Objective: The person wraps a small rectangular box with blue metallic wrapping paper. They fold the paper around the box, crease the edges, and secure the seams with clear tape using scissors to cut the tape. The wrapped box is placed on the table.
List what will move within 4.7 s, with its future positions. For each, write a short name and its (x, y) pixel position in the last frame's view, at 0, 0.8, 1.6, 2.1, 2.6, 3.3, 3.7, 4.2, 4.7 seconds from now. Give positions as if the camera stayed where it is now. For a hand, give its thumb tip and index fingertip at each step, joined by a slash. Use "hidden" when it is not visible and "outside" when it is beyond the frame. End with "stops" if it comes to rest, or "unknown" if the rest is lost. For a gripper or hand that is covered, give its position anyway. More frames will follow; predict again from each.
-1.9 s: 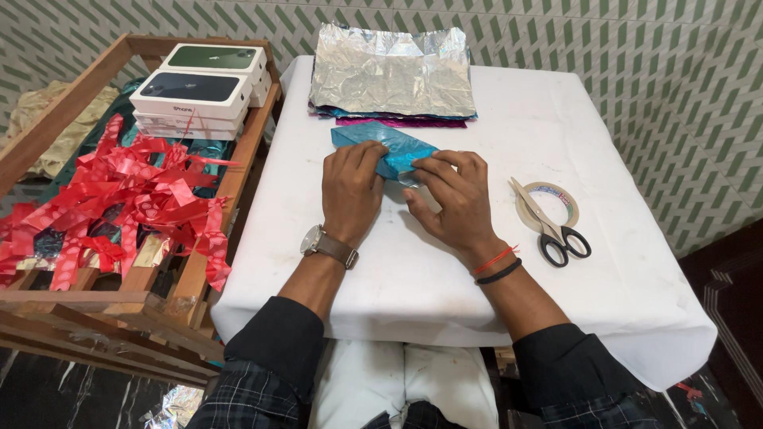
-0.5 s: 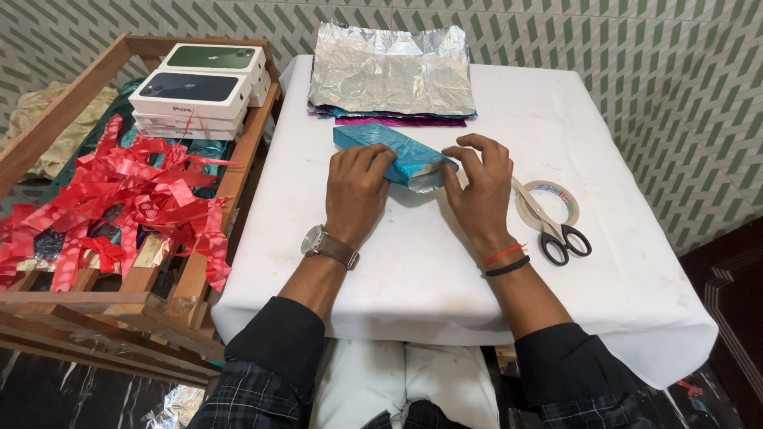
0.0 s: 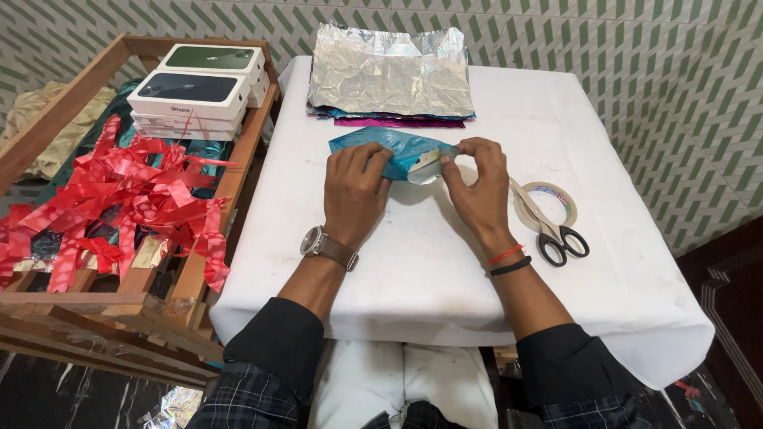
box wrapped in blue metallic paper: (393, 151) (398, 153) (405, 158) (407, 156) (415, 138) (429, 172) (428, 174) (430, 181) (429, 189)
left hand: (386, 178)/(389, 152) (392, 184)/(396, 156) (398, 181)/(397, 147) (398, 176)/(398, 146) (406, 155)/(375, 119) (410, 162)/(402, 134) (406, 162)/(400, 135) (415, 173)/(412, 146) (416, 179)/(419, 154)
right hand: (447, 160)/(457, 154) (387, 191)/(421, 178) (424, 163)/(434, 164) (434, 159)/(448, 149) (472, 153)/(478, 127) (458, 164)/(477, 136) (458, 164)/(477, 137) (462, 178)/(470, 152) (471, 178)/(465, 155)

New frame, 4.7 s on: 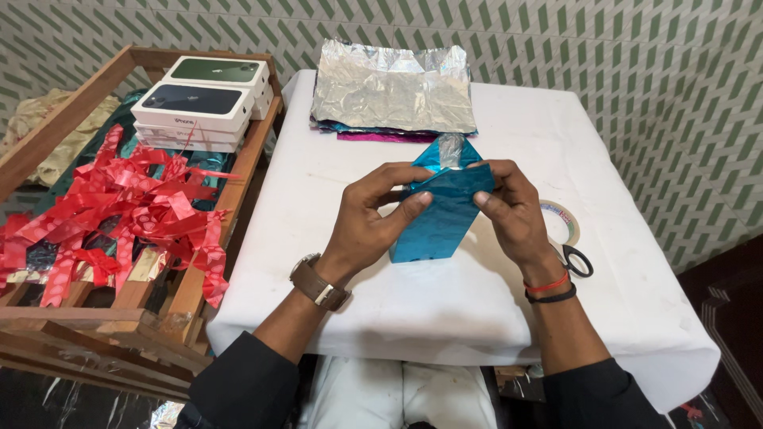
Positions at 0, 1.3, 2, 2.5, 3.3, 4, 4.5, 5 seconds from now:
left hand: (428, 199)/(430, 174) (451, 197)/(453, 181) (431, 203)/(436, 193) (434, 186)/(415, 150) (412, 179)/(428, 184) (422, 173)/(430, 195) (437, 189)/(440, 193) (430, 182)/(436, 181)
right hand: (480, 197)/(474, 174) (483, 198)/(475, 196) (485, 193)/(472, 197) (480, 185)/(486, 157) (481, 185)/(464, 191) (475, 190)/(462, 195) (469, 186)/(459, 193) (477, 184)/(459, 181)

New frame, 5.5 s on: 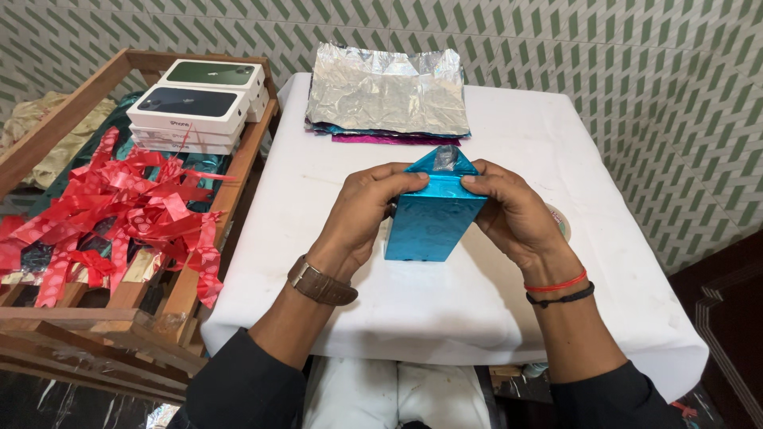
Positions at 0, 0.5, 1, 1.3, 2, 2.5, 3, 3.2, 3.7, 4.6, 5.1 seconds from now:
box wrapped in blue metallic paper: (433, 210) (431, 210) (431, 206) (432, 207) (430, 209) (431, 212) (433, 214) (432, 214) (441, 211) (444, 182) (445, 180)
left hand: (420, 179)/(428, 180) (421, 178)/(429, 179) (419, 172)/(428, 171) (419, 174)/(429, 166) (423, 179)/(428, 170) (420, 171)/(429, 174) (432, 188)/(434, 180) (443, 206)/(431, 186) (440, 194)/(450, 179) (449, 170)/(457, 148) (457, 191)/(461, 153)
right hand: (472, 176)/(457, 175) (466, 177)/(451, 172) (466, 167)/(454, 167) (468, 169)/(455, 166) (470, 174)/(459, 170) (480, 170)/(464, 179) (487, 178)/(463, 179) (483, 181)/(463, 176) (450, 215)/(456, 177) (443, 203)/(450, 182) (490, 204)/(499, 188)

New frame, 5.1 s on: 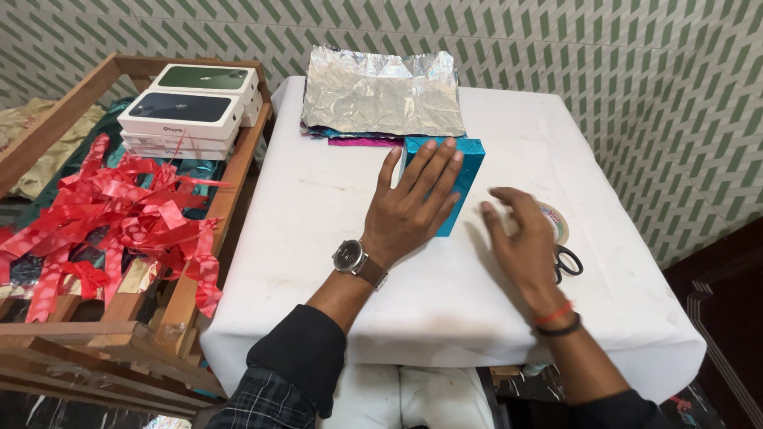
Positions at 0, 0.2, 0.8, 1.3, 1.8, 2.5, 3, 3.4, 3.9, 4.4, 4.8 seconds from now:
black-handled scissors: (559, 256) (559, 256) (553, 235) (548, 243) (516, 243) (506, 247) (484, 261) (515, 264) (552, 244) (526, 226) (546, 233)
roll of clear tape: (546, 225) (546, 225) (546, 226) (544, 201) (519, 204) (511, 212) (484, 231) (473, 237) stops
left hand: (456, 192)/(459, 154) (454, 194)/(459, 159) (457, 196)/(449, 185) (455, 202)/(456, 180) (457, 206)/(459, 188) (460, 200)/(453, 198) (450, 197)/(448, 193) stops
right hand: (488, 205)/(497, 189) (529, 219)/(536, 212) (515, 243)/(542, 241) (516, 244)/(522, 229) (483, 251)/(489, 230) (471, 255)/(477, 238) (460, 276)/(468, 266) (482, 262)/(476, 260) (526, 227)/(510, 235) (529, 235)/(510, 215) (524, 247)/(527, 199)

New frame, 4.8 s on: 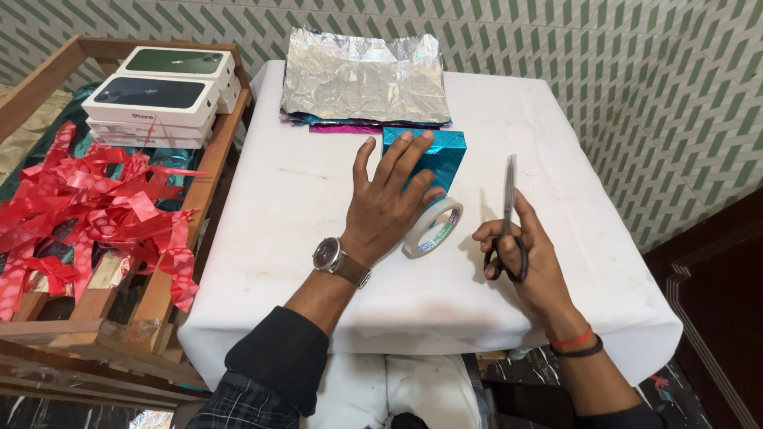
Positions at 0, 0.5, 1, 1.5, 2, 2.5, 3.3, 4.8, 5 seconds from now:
black-handled scissors: (508, 224) (487, 274) (485, 266) (483, 263) (475, 247) (539, 237) (530, 229) hidden hidden
roll of clear tape: (433, 228) (430, 227) (427, 227) (429, 226) (434, 227) (497, 217) (503, 215) hidden hidden
left hand: (443, 192)/(424, 183) (444, 194)/(427, 181) (444, 196)/(427, 181) (444, 193)/(426, 182) (434, 185)/(426, 183) (435, 188)/(425, 185) (439, 190)/(426, 186) (451, 207)/(420, 201) (457, 213)/(421, 200)
right hand: (503, 237)/(507, 188) (539, 263)/(464, 216) (533, 254)/(459, 214) (520, 260)/(460, 214) (456, 257)/(495, 195) (519, 233)/(582, 191) (509, 226)/(564, 184) (458, 226)/(457, 204) (467, 222)/(465, 212)

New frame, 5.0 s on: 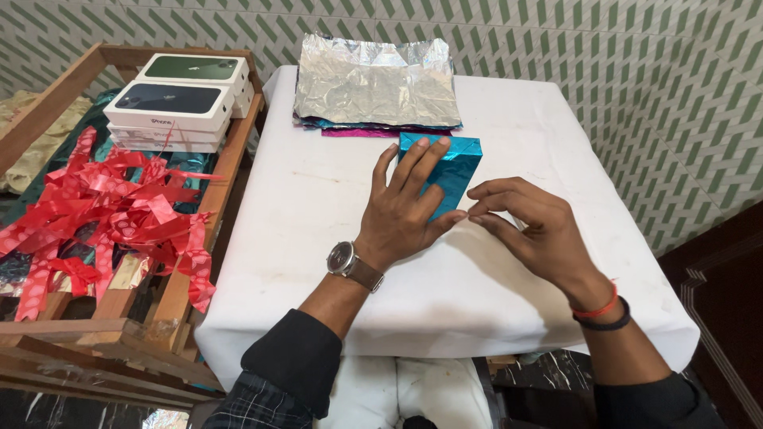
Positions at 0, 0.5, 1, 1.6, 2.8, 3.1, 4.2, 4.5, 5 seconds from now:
box wrapped in blue metallic paper: (441, 175) (436, 173) (429, 187) (423, 214) (420, 216) stops
left hand: (469, 214)/(432, 202) (453, 195)/(441, 182) (428, 180)/(396, 116) (431, 207)/(439, 151) (431, 201)/(456, 145) (431, 203)/(455, 144) (433, 202)/(457, 146) (428, 201)/(451, 145) (426, 207)/(450, 144)
right hand: (479, 223)/(477, 213) (494, 128)/(468, 112) (507, 115)/(459, 117) (507, 126)/(449, 141) (468, 178)/(478, 148) (462, 180)/(469, 158) (454, 191)/(446, 182) (454, 194)/(440, 182) (458, 208)/(438, 191)

